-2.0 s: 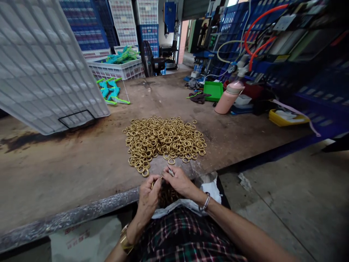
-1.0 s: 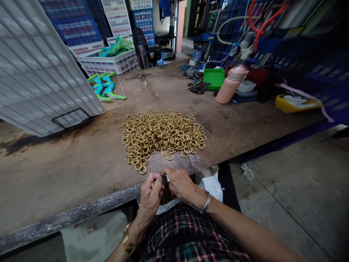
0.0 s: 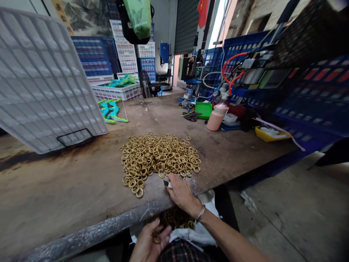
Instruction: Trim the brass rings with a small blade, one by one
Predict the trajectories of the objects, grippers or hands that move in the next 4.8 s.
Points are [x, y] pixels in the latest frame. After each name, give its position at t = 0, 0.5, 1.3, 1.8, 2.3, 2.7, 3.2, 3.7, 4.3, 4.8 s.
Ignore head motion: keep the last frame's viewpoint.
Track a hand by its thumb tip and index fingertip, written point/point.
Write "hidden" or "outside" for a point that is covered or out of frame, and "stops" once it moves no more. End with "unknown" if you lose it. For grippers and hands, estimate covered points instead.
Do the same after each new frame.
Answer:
small trimming blade: [168, 184] [178, 184] [178, 195] [177, 194] [169, 205] [167, 204] [161, 180] [166, 176] [170, 188] [171, 189]
brass ring: [168, 185] [169, 188] [169, 205] [167, 203] [166, 203] [164, 202] [158, 206] [150, 209] hidden hidden
brass ring: hidden hidden hidden hidden hidden hidden hidden [161, 174] [160, 195] [162, 197]
left hand: [160, 218]/[159, 220] [160, 229]/[156, 222] [170, 208]/[170, 211] [168, 204]/[169, 212] [167, 202]/[166, 209] [165, 202]/[165, 210] [158, 202]/[159, 207] [152, 193]/[152, 199] [161, 192]/[160, 199] [161, 196]/[161, 204]
right hand: [170, 186]/[168, 181] [172, 186]/[169, 186] [169, 199]/[171, 205] [171, 195]/[171, 206] [172, 208]/[168, 206] [171, 206]/[167, 204] [165, 182]/[162, 176] [164, 177]/[162, 177] [163, 190]/[165, 195] [164, 190]/[164, 195]

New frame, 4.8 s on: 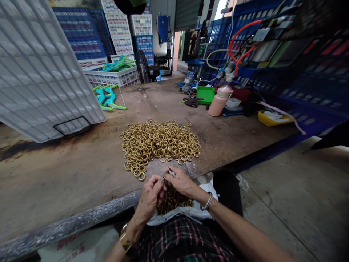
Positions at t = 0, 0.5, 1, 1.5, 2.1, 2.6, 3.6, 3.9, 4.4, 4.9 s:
small trimming blade: [172, 172] [166, 181] [165, 169] [161, 164] [169, 169] [167, 172] [163, 180] [164, 181] [182, 166] [180, 168]
brass ring: [164, 179] [162, 179] [163, 181] [151, 190] hidden hidden hidden hidden hidden hidden
brass ring: [162, 159] [162, 159] [162, 159] [161, 166] [159, 175] [159, 178] [160, 178] [161, 179] [161, 182] [158, 187]
left hand: [163, 178]/[163, 185] [162, 179]/[162, 185] [162, 182]/[162, 188] [153, 177]/[153, 176] [157, 173]/[157, 176] [159, 177]/[159, 183] [159, 177]/[158, 185] [161, 178]/[158, 187] [162, 177]/[163, 180] [161, 176]/[161, 175]
right hand: [165, 173]/[166, 178] [171, 186]/[165, 183] [170, 171]/[166, 166] [167, 165]/[164, 162] [161, 172]/[163, 176] [160, 173]/[162, 178] [168, 183]/[162, 179] [168, 183]/[163, 180] [186, 170]/[183, 163] [175, 167]/[175, 169]

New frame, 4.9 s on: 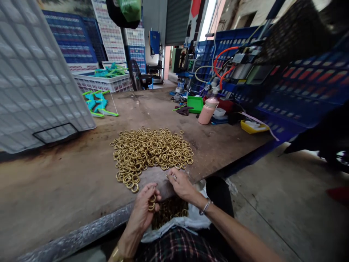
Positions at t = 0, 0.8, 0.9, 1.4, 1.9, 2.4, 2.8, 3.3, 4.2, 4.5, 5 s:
small trimming blade: [174, 177] [163, 183] [163, 183] [163, 183] [159, 191] [164, 177] [180, 153] [178, 157] [159, 174] [159, 172] [159, 169]
brass ring: [167, 177] [154, 188] [154, 187] [154, 187] [155, 187] [159, 194] [151, 193] [151, 195] hidden hidden hidden
left hand: [156, 186]/[155, 186] [155, 189]/[156, 195] [155, 189]/[155, 195] [155, 188]/[155, 194] [155, 188]/[155, 195] [158, 194]/[156, 203] [151, 186]/[153, 189] [154, 180]/[153, 184] [145, 169]/[145, 170] [148, 172]/[150, 174] [150, 174]/[151, 180]
right hand: [170, 176]/[169, 178] [156, 184]/[158, 189] [156, 184]/[158, 188] [155, 183]/[154, 188] [162, 193]/[158, 192] [169, 181]/[165, 179] [178, 153]/[179, 152] [176, 156]/[174, 155] [156, 176]/[151, 175] [152, 172]/[151, 175] [152, 171]/[153, 175]

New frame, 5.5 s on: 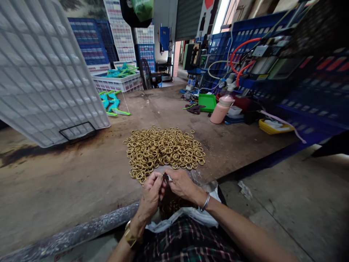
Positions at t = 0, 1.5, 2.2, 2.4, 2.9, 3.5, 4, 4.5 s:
small trimming blade: [167, 178] [172, 172] [172, 172] [172, 173] [173, 174] [167, 183] [167, 182] [170, 186]
brass ring: [164, 176] [157, 190] hidden hidden hidden hidden hidden hidden
left hand: [162, 175]/[163, 182] [160, 182]/[159, 184] [165, 178]/[165, 183] [164, 179]/[164, 184] [164, 180]/[163, 186] [164, 179]/[163, 187] [165, 182]/[164, 190] [167, 182]/[165, 189]
right hand: [170, 180]/[167, 180] [170, 173]/[168, 172] [165, 175]/[167, 178] [166, 177]/[167, 180] [168, 176]/[166, 180] [171, 184]/[165, 182] [172, 183]/[168, 182] [174, 187]/[167, 184]

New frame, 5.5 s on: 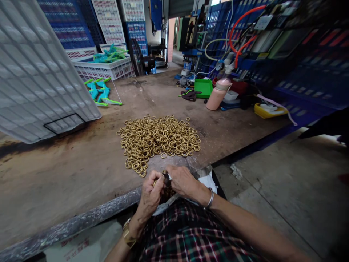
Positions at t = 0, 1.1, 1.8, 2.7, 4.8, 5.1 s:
small trimming blade: [168, 178] [195, 195] [185, 150] [165, 151] [180, 149] [167, 165]
left hand: [164, 176]/[163, 183] [184, 193]/[184, 192] unknown
right hand: [172, 178]/[167, 174] [194, 195]/[187, 196] [185, 153]/[185, 143] [169, 153]/[162, 148] [176, 150]/[171, 150] [162, 168]/[159, 167]

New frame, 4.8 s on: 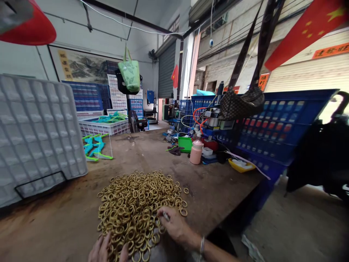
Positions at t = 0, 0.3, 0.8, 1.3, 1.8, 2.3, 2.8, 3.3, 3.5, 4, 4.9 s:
small trimming blade: [166, 216] [150, 244] [142, 249] [144, 245] [152, 250] [157, 254] [162, 254] outside outside [164, 231] [163, 236]
brass ring: hidden hidden hidden [132, 255] [140, 261] outside outside outside outside outside hidden
right hand: [162, 217]/[157, 218] [144, 250]/[140, 249] [133, 252]/[132, 255] [133, 250]/[137, 255] [140, 257]/outside [146, 259]/outside [151, 257]/outside outside outside [169, 237]/[164, 233] [156, 249]/[155, 248]

